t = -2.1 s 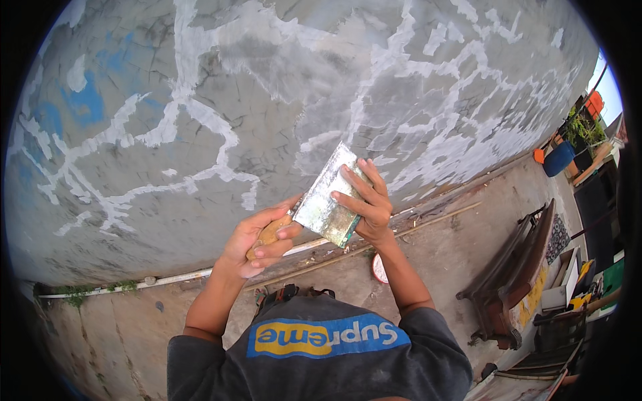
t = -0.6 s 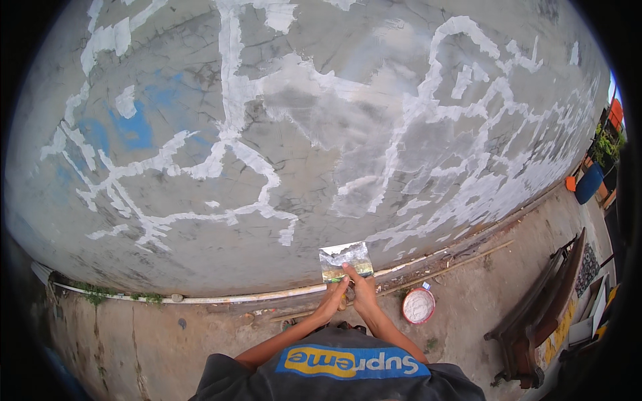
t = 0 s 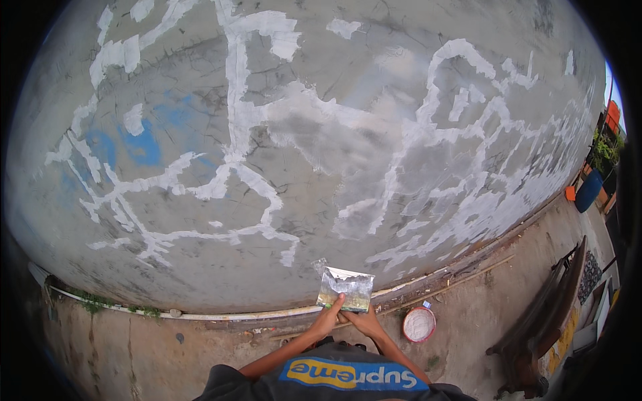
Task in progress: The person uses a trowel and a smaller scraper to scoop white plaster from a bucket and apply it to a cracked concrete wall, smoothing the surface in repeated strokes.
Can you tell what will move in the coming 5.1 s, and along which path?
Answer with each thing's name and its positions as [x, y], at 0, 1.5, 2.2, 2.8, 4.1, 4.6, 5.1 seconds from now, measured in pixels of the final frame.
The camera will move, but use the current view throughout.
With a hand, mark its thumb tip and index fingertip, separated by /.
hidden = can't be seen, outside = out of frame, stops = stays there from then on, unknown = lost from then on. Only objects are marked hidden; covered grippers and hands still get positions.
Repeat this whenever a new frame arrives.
wide rectangular metal scraper blade: [345, 290] [324, 275] [327, 283] [316, 266] [329, 284] stops
narrow putty knife with yellowish handle: [334, 291] [384, 281] [361, 277] [368, 275] [348, 267] [352, 267] [371, 265]
left hand: [339, 292]/[349, 293] [324, 282]/[327, 277] [329, 293]/[329, 288] [319, 275]/[319, 271] [331, 288]/[329, 281] [329, 293]/[329, 281] [308, 292]/[330, 282]
right hand: [340, 311]/[342, 299] [393, 292]/[389, 280] [369, 288]/[362, 274] [374, 284]/[376, 271] [357, 276]/[358, 267] [361, 276]/[362, 266] [376, 274]/[376, 263]

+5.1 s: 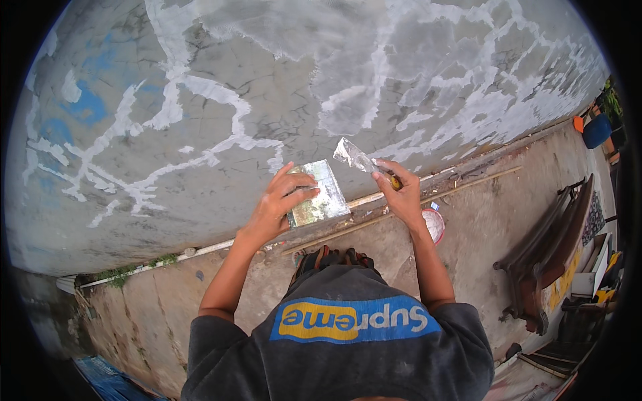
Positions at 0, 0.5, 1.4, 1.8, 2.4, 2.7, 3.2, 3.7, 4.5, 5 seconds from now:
wide rectangular metal scraper blade: [316, 193] [315, 203] [310, 197] [308, 198] [307, 199] [306, 200] [303, 201] [298, 190] [261, 223] [240, 217]
narrow putty knife with yellowish handle: [368, 165] [363, 165] [360, 163] [360, 162] [360, 164] [360, 163] [360, 174] [373, 195] [367, 5] [336, 7]
left hand: [296, 205]/[318, 191] [294, 216]/[321, 204] [291, 210]/[315, 198] [284, 210]/[312, 199] [281, 210]/[311, 200] [278, 211]/[310, 202] [287, 216]/[307, 202] [281, 204]/[293, 192] [264, 225]/[266, 219] [244, 218]/[246, 212]
right hand: [375, 176]/[374, 163] [371, 172]/[370, 160] [370, 170]/[369, 157] [370, 171]/[369, 157] [370, 173]/[368, 159] [371, 172]/[369, 158] [371, 179]/[367, 167] [381, 197]/[376, 186] [357, 21]/outside [333, 31]/[341, 4]

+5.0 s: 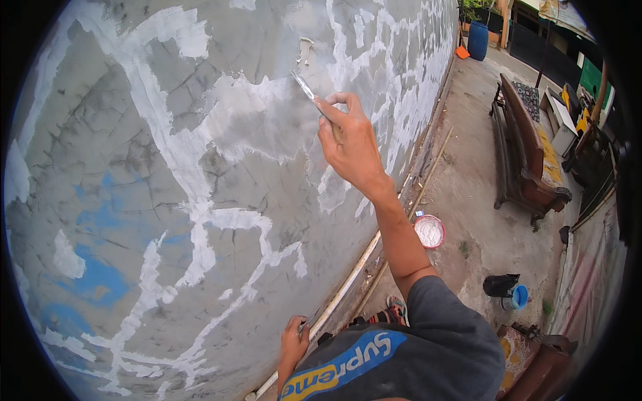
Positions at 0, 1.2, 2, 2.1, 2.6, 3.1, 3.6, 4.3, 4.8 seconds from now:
wide rectangular metal scraper blade: [303, 328] [317, 323] [322, 318] [320, 320] [322, 318] [323, 319] [326, 315] [330, 270] [314, 37]
narrow putty knife with yellowish handle: [314, 98] [342, 84] [339, 56] [331, 73] [344, 67] [328, 78] [352, 48] [377, 158] [424, 190]
left hand: [307, 326]/[305, 320] [320, 323]/[319, 318] [324, 319]/[324, 314] [324, 320]/[323, 315] [324, 321]/[324, 316] [325, 321]/[325, 316] [328, 316]/[328, 311] [311, 286]/[329, 267] [314, 47]/[326, 29]
right hand: [322, 119]/[315, 94] [355, 95]/[345, 80] [351, 71]/[341, 59] [347, 88]/[336, 74] [356, 81]/[346, 66] [332, 100]/[326, 84] [366, 58]/[358, 48] [391, 172]/[380, 159] [429, 199]/[423, 191]

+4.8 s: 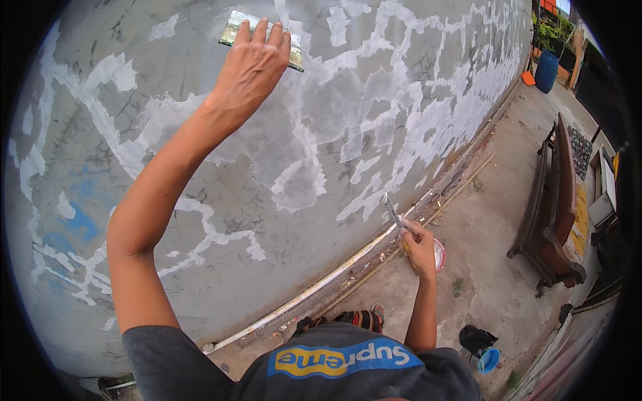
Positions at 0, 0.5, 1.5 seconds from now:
wide rectangular metal scraper blade: [262, 41] [243, 86] [203, 51]
left hand: [259, 52]/[281, 29] [246, 103]/[267, 75] [195, 64]/[221, 53]

